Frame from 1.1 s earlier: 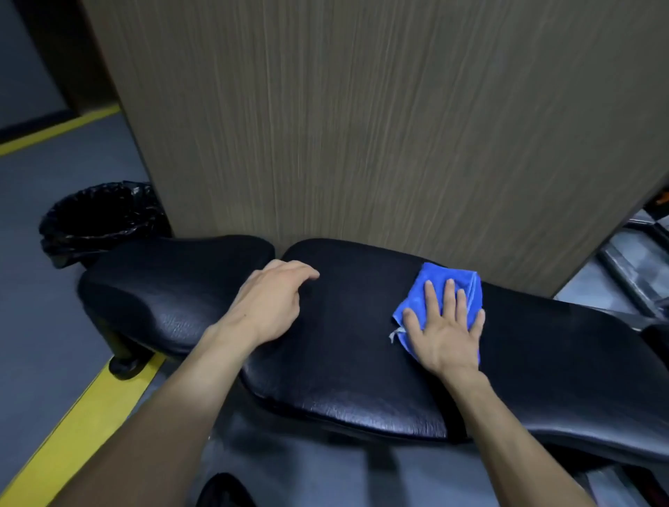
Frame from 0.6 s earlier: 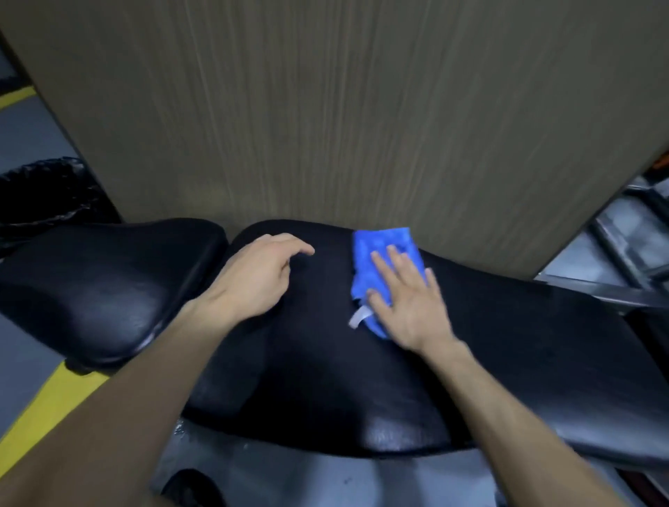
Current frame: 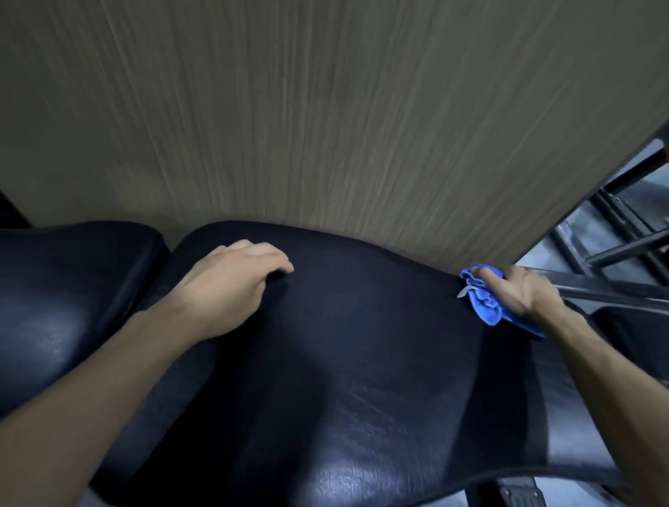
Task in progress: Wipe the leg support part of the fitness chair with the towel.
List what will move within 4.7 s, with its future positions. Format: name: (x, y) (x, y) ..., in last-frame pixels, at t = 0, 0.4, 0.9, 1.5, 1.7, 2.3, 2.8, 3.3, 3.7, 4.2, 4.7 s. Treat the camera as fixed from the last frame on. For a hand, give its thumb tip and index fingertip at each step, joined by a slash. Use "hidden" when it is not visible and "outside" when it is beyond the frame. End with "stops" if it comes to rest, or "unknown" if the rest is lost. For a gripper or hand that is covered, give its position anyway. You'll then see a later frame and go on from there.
blue towel: (491, 297) (310, 250) (413, 268) (393, 262) (334, 243) (165, 259) (81, 396) (73, 366) (126, 246) outside outside
left hand: (253, 272)/(291, 269) (215, 274)/(254, 266) (174, 282)/(213, 275) (143, 281)/(180, 272) (114, 270)/(157, 267) (2, 199)/(66, 187) outside/(58, 187) outside outside outside outside
right hand: (476, 268)/(489, 284) (296, 231)/(326, 235) (409, 244)/(427, 264) (388, 237)/(410, 260) (322, 218)/(351, 237) (138, 240)/(177, 247) (53, 413)/(88, 375) (18, 380)/(80, 297) (103, 223)/(145, 222) outside outside

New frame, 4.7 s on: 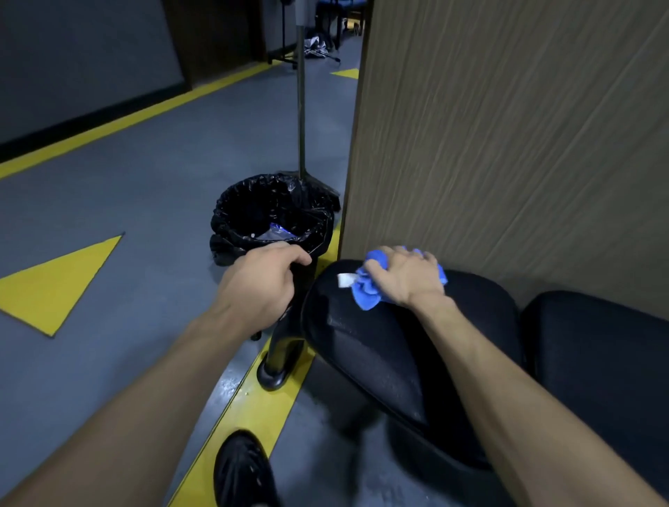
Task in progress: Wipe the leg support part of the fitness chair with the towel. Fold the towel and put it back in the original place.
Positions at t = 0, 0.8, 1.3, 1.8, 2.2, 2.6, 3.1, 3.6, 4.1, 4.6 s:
blue towel: (380, 280) (533, 417) outside outside outside outside outside outside outside hidden
left hand: (278, 270)/(308, 261) (351, 342)/(378, 341) (571, 463)/(597, 463) outside outside outside outside outside outside unknown
right hand: (369, 263)/(378, 261) (526, 443)/(523, 363) outside outside outside outside outside outside outside unknown

